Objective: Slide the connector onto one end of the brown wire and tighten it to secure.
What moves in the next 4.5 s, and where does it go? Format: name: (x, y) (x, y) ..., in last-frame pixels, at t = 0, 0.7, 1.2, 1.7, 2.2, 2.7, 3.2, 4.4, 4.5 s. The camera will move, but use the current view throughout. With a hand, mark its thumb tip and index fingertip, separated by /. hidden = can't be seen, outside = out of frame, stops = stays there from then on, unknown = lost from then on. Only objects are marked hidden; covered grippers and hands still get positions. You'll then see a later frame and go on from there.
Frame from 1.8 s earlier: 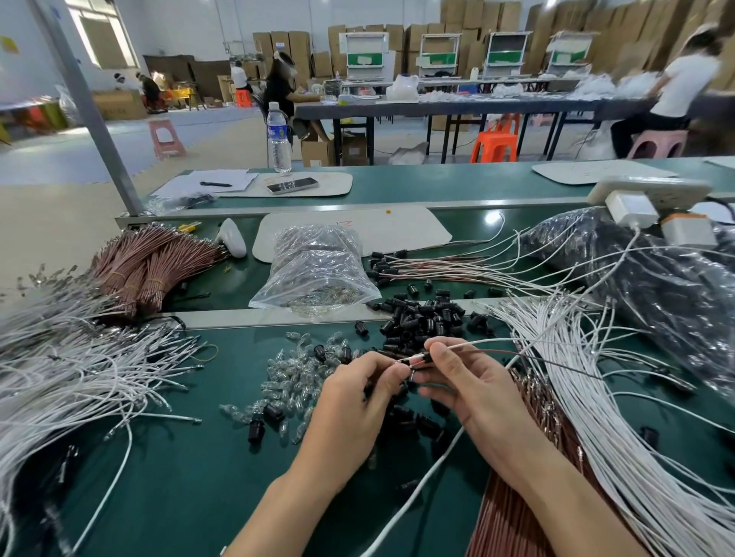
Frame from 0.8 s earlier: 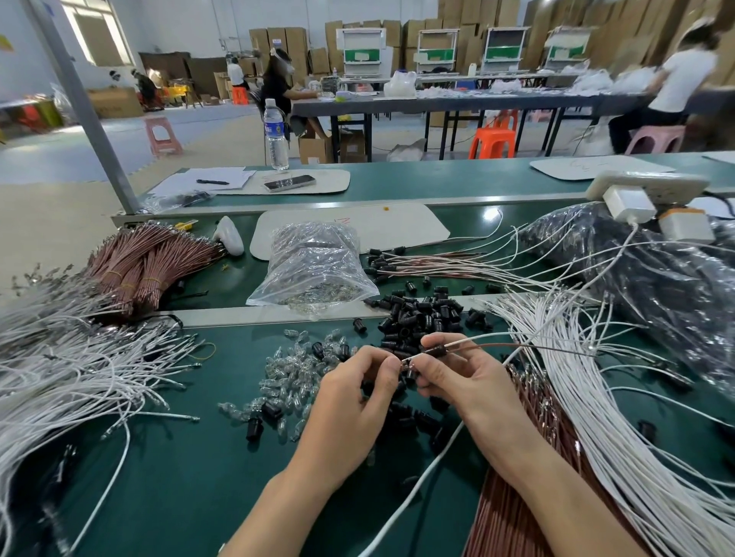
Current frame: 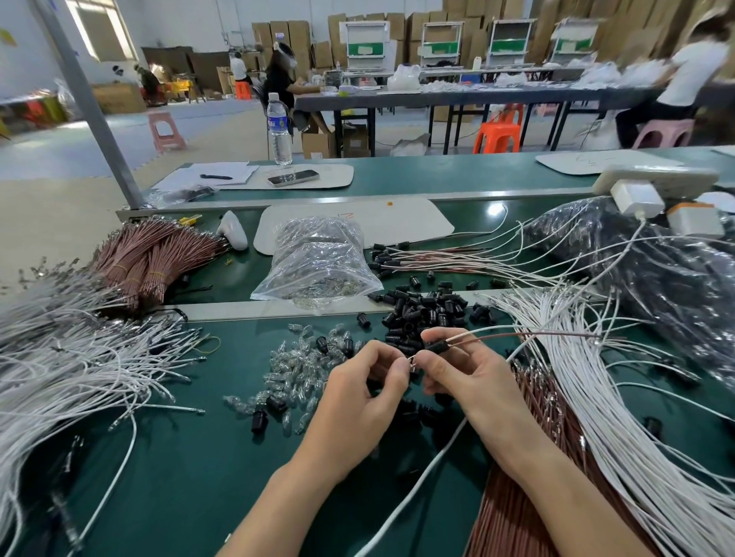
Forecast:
left hand: (407, 361)/(410, 373) (406, 361)/(411, 374) (411, 365)/(417, 365) (344, 350)/(347, 350) (322, 375)/(357, 343) (332, 361)/(342, 352) (392, 354)/(395, 343) (399, 363)/(405, 355) (399, 363)/(405, 356)
right hand: (418, 357)/(420, 337) (416, 359)/(412, 332) (421, 350)/(405, 348) (424, 351)/(412, 352) (425, 349)/(412, 348) (430, 348)/(415, 352) (424, 353)/(410, 356) stops

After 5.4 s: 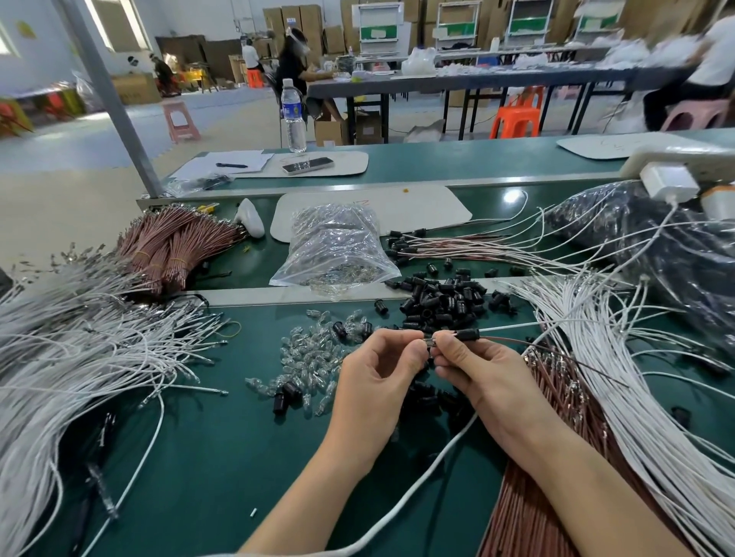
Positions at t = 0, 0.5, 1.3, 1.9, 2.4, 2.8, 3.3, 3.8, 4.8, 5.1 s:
black connector with brown and white wires: (485, 333) (486, 333) (486, 335) (485, 336) (479, 337) (482, 336) (469, 326) (468, 330) (475, 335) (478, 336)
small clear plastic insert: (427, 341) (429, 341) (430, 341) (427, 345) (420, 350) (426, 343) (410, 340) (417, 344) hidden hidden
left hand: (420, 346)/(424, 339) (421, 345)/(423, 336) (425, 350)/(427, 341) (425, 356)/(430, 342) (421, 352)/(415, 344) (426, 350)/(415, 341) (413, 343)/(406, 336) (418, 352)/(418, 338) (392, 331)/(393, 336) (409, 335)/(394, 307)
right hand: (447, 338)/(430, 340) (447, 336)/(432, 341) (442, 338)/(426, 342) (441, 344)/(425, 346) (437, 341)/(415, 346) (436, 341)/(419, 343) (466, 316)/(440, 317) (446, 329)/(420, 328) (454, 328)/(445, 324) (443, 329)/(434, 326)

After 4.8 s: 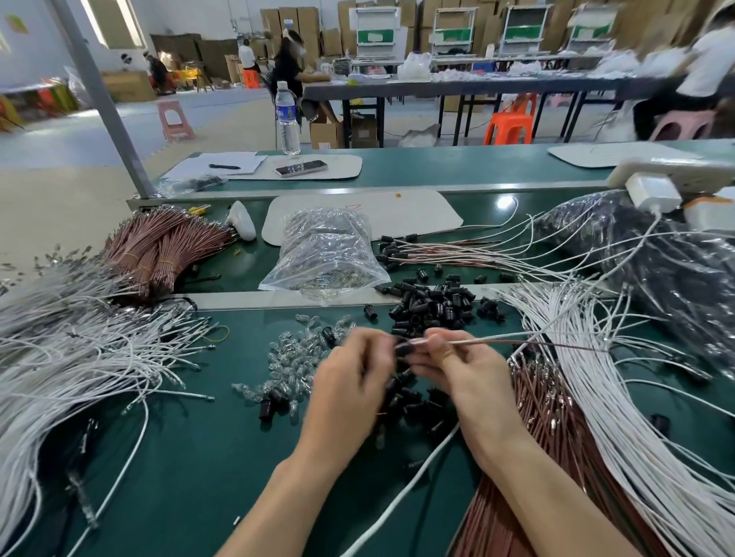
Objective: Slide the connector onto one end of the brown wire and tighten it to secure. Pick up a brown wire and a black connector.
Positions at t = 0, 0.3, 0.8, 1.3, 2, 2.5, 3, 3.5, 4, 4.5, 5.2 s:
black connector with brown and white wires: (462, 342) (465, 344) (453, 352) (452, 354) (442, 189) (466, 245) (466, 245) (466, 245) hidden hidden hidden
brown wire: hidden hidden hidden hidden hidden hidden (517, 453) (509, 459) (414, 321) (402, 324) (397, 337)
black connector: hidden hidden hidden hidden hidden hidden hidden hidden (492, 358) (476, 328) (472, 335)
left hand: (378, 339)/(380, 343) (395, 343)/(382, 314) (392, 337)/(369, 368) (388, 342)/(366, 375) (374, 194)/(384, 226) (447, 358)/(444, 370) (494, 412)/(496, 427) (491, 386)/(497, 404) (323, 304)/(327, 301) (311, 330)/(314, 329) (331, 329)/(333, 321)
right hand: (441, 335)/(432, 332) (429, 338)/(421, 334) (415, 353)/(407, 348) (421, 350)/(410, 353) (551, 170)/(524, 174) (542, 259)/(533, 261) (559, 275)/(540, 268) (553, 288)/(535, 274) (479, 357)/(478, 337) (481, 333)/(471, 318) (472, 341)/(466, 318)

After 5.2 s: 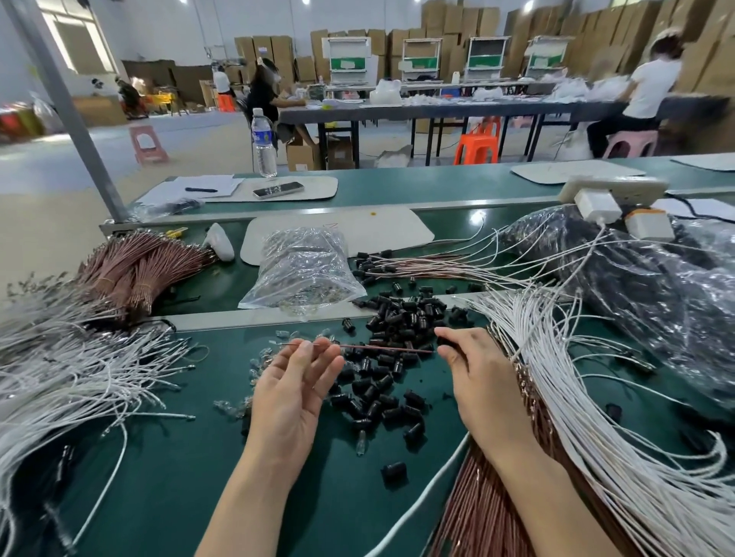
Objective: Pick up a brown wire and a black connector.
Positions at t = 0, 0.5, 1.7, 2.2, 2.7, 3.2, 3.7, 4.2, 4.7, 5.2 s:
brown wire: (373, 348) (363, 343) (329, 348) (310, 352) (303, 354) (300, 357) (312, 360) (339, 363) (392, 345) (422, 352)
black connector: (443, 342) (442, 344) (416, 357) (410, 353) (404, 356) (408, 354) (407, 355) (390, 362) (364, 354) (376, 358)
left hand: (309, 343)/(312, 336) (300, 343)/(303, 336) (329, 349)/(339, 337) (345, 353)/(356, 354) (339, 350)/(349, 347) (342, 352)/(354, 344) (358, 359)/(368, 349) (375, 365)/(385, 357) (352, 354)/(362, 347) (362, 357)/(375, 347)
right hand: (443, 348)/(436, 327) (442, 353)/(434, 331) (411, 368)/(400, 346) (403, 367)/(402, 344) (399, 362)/(398, 345) (418, 344)/(403, 340) (420, 342)/(398, 341) (399, 354)/(381, 353) (431, 334)/(408, 332) (389, 356)/(372, 341)

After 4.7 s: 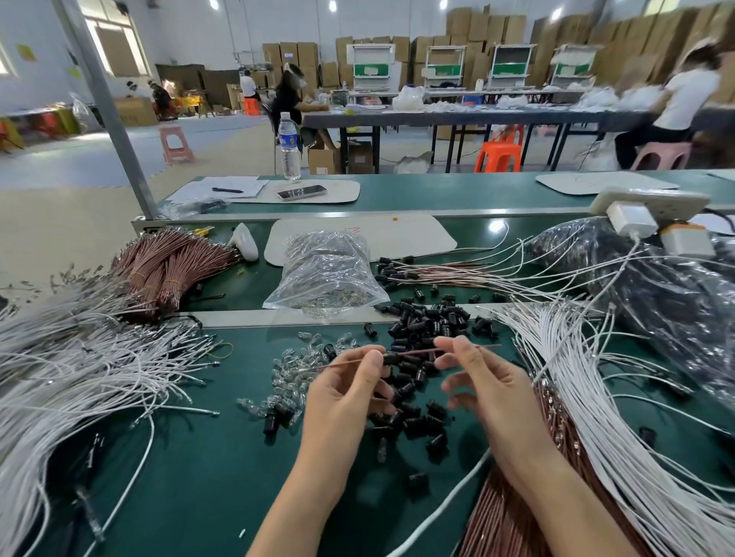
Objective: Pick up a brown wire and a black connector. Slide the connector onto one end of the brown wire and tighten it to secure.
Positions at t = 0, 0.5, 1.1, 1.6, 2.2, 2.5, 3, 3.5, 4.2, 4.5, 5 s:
brown wire: (419, 351) (449, 360) (499, 343) (599, 377) outside (661, 364) (563, 339) (531, 342) (506, 341) (496, 330) (490, 330)
black connector: (390, 359) (402, 364) (446, 346) (543, 358) (672, 375) (610, 350) (514, 340) (482, 345) (466, 350) stops
white wire: hidden hidden hidden (571, 365) (590, 298) (507, 128) (273, 385) (293, 393) (236, 429) (299, 434) (302, 431)
left hand: (379, 358)/(388, 352) (388, 362)/(401, 352) (392, 356)/(398, 349) (584, 332)/(569, 344) (614, 229)/(616, 244) (396, 126)/(408, 121) (180, 373)/(191, 386) (240, 261)/(170, 206) (291, 320)/(292, 320) (398, 378)/(404, 368) (409, 387)/(415, 375)
right hand: (460, 342)/(434, 339) (416, 363)/(399, 347) (460, 346)/(445, 336) unknown

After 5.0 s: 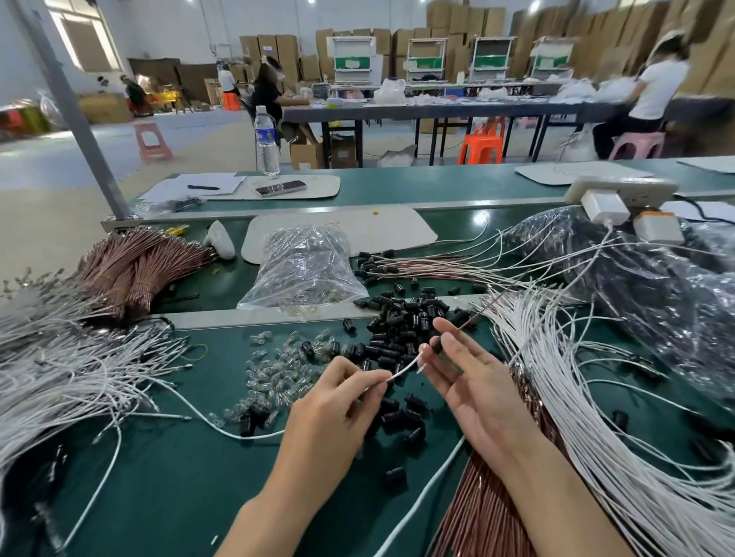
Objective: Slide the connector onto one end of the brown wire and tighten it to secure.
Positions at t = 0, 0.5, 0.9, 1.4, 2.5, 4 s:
brown wire: (465, 323) (457, 323) (450, 332) (446, 338) (464, 344) (446, 352)
black connector: (436, 343) (433, 348) (416, 352) (411, 356) (420, 352) (393, 372)
white wire: (276, 434) (275, 437) (264, 438) (261, 436) (266, 436) (273, 437)
left hand: (383, 384)/(390, 371) (385, 387)/(391, 378) (369, 375)/(372, 371) (362, 375)/(361, 372) (373, 377)/(376, 374) (386, 398)/(389, 360)
right hand: (442, 340)/(429, 323) (438, 343)/(421, 328) (423, 352)/(408, 336) (418, 353)/(405, 338) (427, 354)/(410, 337) (402, 369)/(393, 354)

